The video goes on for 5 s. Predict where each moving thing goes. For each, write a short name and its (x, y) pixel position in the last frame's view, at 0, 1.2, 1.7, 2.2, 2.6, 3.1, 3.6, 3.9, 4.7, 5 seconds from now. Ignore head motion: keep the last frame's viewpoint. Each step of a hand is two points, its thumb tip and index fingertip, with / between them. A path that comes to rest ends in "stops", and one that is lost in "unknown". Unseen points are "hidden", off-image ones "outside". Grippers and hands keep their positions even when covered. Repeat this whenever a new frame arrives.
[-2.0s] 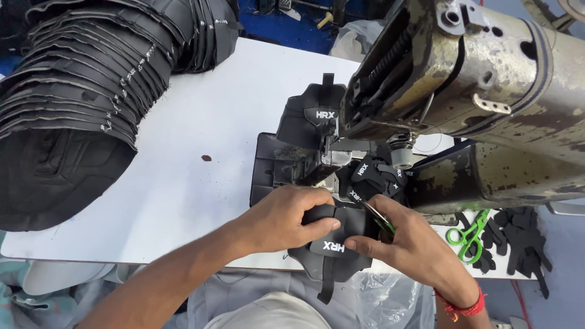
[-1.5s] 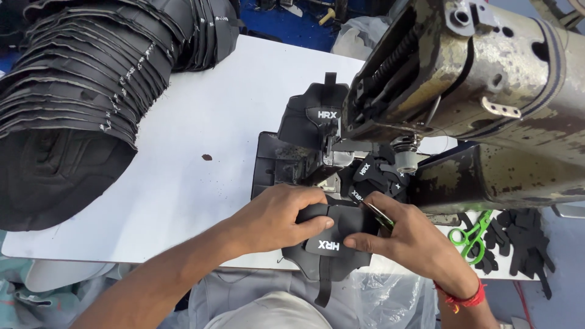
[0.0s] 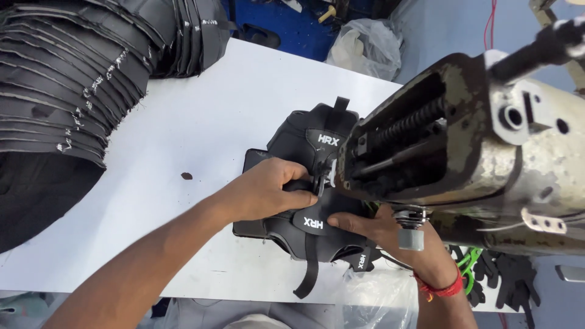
black shoe upper with HRX logo: (311, 228) (320, 224) (321, 218) (318, 210) (316, 209) (320, 205) (325, 195) (320, 194) (261, 280) (261, 280)
black shoe upper with HRX logo: (311, 137) (311, 137) (311, 137) (311, 137) (311, 137) (311, 137) (311, 137) (311, 137) (311, 137) (253, 169)
green-handled thread snips: (370, 208) hidden (375, 207) (371, 214) (369, 204) hidden hidden hidden (393, 265) (352, 271)
left hand: (313, 203)/(311, 197) (313, 218)/(306, 170) (316, 208)/(303, 165) (312, 193)/(319, 152) (314, 188)/(316, 155) (312, 197)/(298, 173) (309, 189)/(299, 163) (313, 143)/(298, 143) (227, 208)/(191, 194) (246, 209)/(237, 193)
right hand: (335, 224)/(345, 197) (369, 209)/(336, 195) (350, 204)/(352, 194) (344, 203)/(358, 190) (354, 206)/(348, 186) (352, 177)/(354, 160) (357, 171)/(349, 160) (364, 165)/(353, 151) (387, 274)/(402, 259) (321, 267)/(348, 248)

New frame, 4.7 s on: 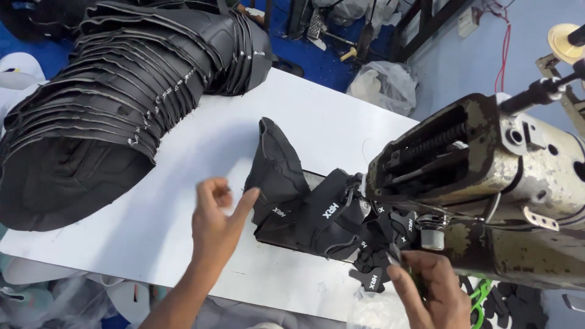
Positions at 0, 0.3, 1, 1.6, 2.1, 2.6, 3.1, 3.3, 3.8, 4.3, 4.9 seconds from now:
black shoe upper with HRX logo: (331, 215) (331, 215) (331, 215) (342, 216) (336, 216) (335, 222) (337, 220) (339, 219) (346, 219) stops
black shoe upper with HRX logo: (277, 175) (278, 170) (292, 133) (361, 57) hidden hidden hidden hidden hidden hidden hidden
green-handled thread snips: (402, 262) (369, 255) (390, 246) (404, 240) (391, 237) (386, 225) (385, 224) (385, 225) (409, 230) (399, 225) (399, 224)
left hand: (260, 196)/(230, 182) (276, 199)/(268, 185) (273, 201)/(283, 181) (316, 227)/(334, 177) (326, 220)/(327, 195) (334, 211)/(330, 202) (334, 217)/(330, 199) (339, 219)/(330, 197) (345, 216)/(333, 193) (341, 217)/(333, 192) (340, 216)/(333, 192)
right hand: (397, 268)/(410, 258) (341, 250)/(366, 237) (306, 198)/(329, 198) (385, 246)/(379, 230) (362, 228)/(355, 223) (354, 220)/(365, 223) (358, 216)/(368, 220) (358, 215)/(367, 219) (394, 215)/(378, 216) (368, 219)/(374, 216) (376, 217)/(373, 216)

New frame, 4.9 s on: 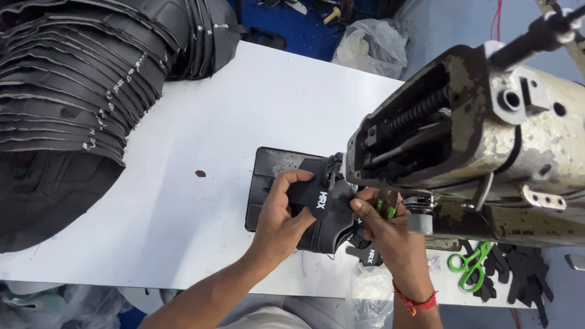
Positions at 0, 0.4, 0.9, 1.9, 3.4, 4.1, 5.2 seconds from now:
black shoe upper with HRX logo: (326, 208) (325, 209) (324, 208) (314, 207) (313, 177) (312, 180) (307, 160)
green-handled thread snips: (387, 206) (390, 211) (388, 209) (367, 205) (374, 195) (341, 250) (358, 219)
left hand: (321, 205)/(312, 179) (322, 205)/(311, 179) (321, 204)/(309, 180) (306, 193)/(316, 194) (316, 180)/(316, 176) (314, 194)/(314, 166) (315, 179)/(305, 152)
right hand: (361, 201)/(359, 200) (360, 208)/(362, 201) (362, 203)/(358, 200) (333, 201)/(344, 186) (347, 203)/(344, 185) (318, 232)/(329, 214) (336, 201)/(339, 184)

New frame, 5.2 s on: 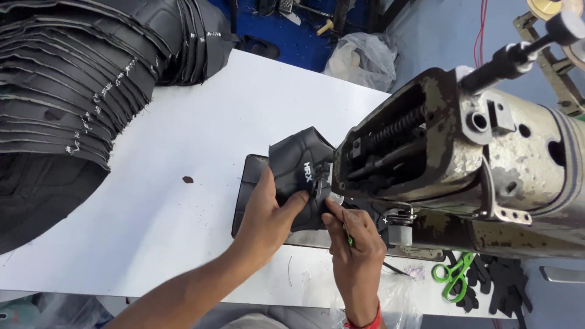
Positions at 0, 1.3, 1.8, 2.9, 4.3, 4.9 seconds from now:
black shoe upper with HRX logo: (300, 174) (299, 211) (305, 208) (314, 197) (308, 167) (308, 167)
green-handled thread snips: (348, 236) (337, 241) (337, 239) (348, 220) hidden hidden
left hand: (306, 194)/(297, 166) (309, 201)/(311, 171) (302, 208)/(310, 174) (306, 183)/(307, 154) (294, 137)/(294, 107) (21, 234)/outside
right hand: (327, 217)/(331, 200) (341, 236)/(332, 205) (347, 231)/(333, 203) (357, 210)/(342, 191) (383, 175)/(389, 159) (378, 186)/(381, 180)

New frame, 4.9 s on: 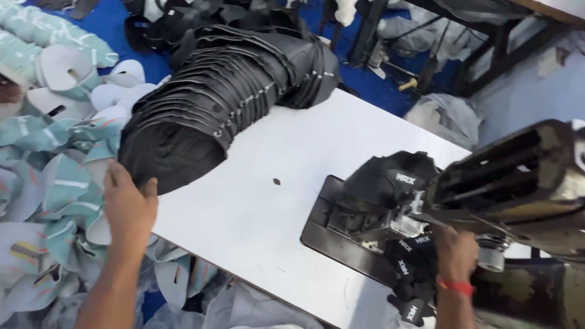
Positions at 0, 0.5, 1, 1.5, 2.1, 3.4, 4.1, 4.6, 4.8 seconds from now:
black shoe upper: (172, 157) (166, 197) (280, 227) (386, 323) (385, 291) (394, 300) (385, 293) stops
black HRX logo patch: hidden (466, 277) (440, 309) (432, 310) (415, 312) (383, 308) (379, 299) stops
green-handled thread snips: hidden (509, 308) outside outside (462, 317) (434, 326) (432, 293) stops
left hand: (155, 181)/(110, 161) (125, 202)/(109, 193) (309, 286)/(302, 242) (352, 305)/(362, 300) (373, 299)/(362, 256) (391, 292)/(384, 275) (385, 284)/(378, 270) stops
right hand: (439, 230)/(443, 225) (476, 289)/(477, 277) (449, 320)/(442, 309) unknown

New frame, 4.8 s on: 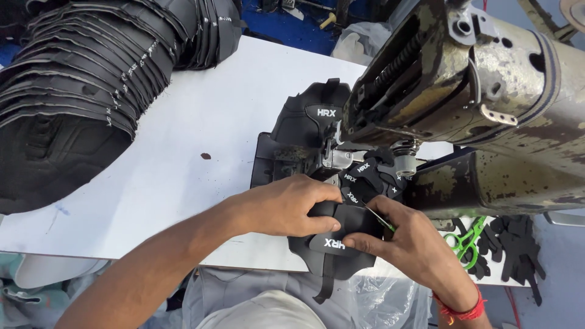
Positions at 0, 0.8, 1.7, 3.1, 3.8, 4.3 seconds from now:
left hand: (335, 229)/(331, 216) (338, 228)/(332, 213) (335, 223)/(321, 211) stops
right hand: (343, 239)/(360, 217) (347, 238)/(360, 218) (351, 232)/(363, 213) (350, 230)/(363, 210) stops

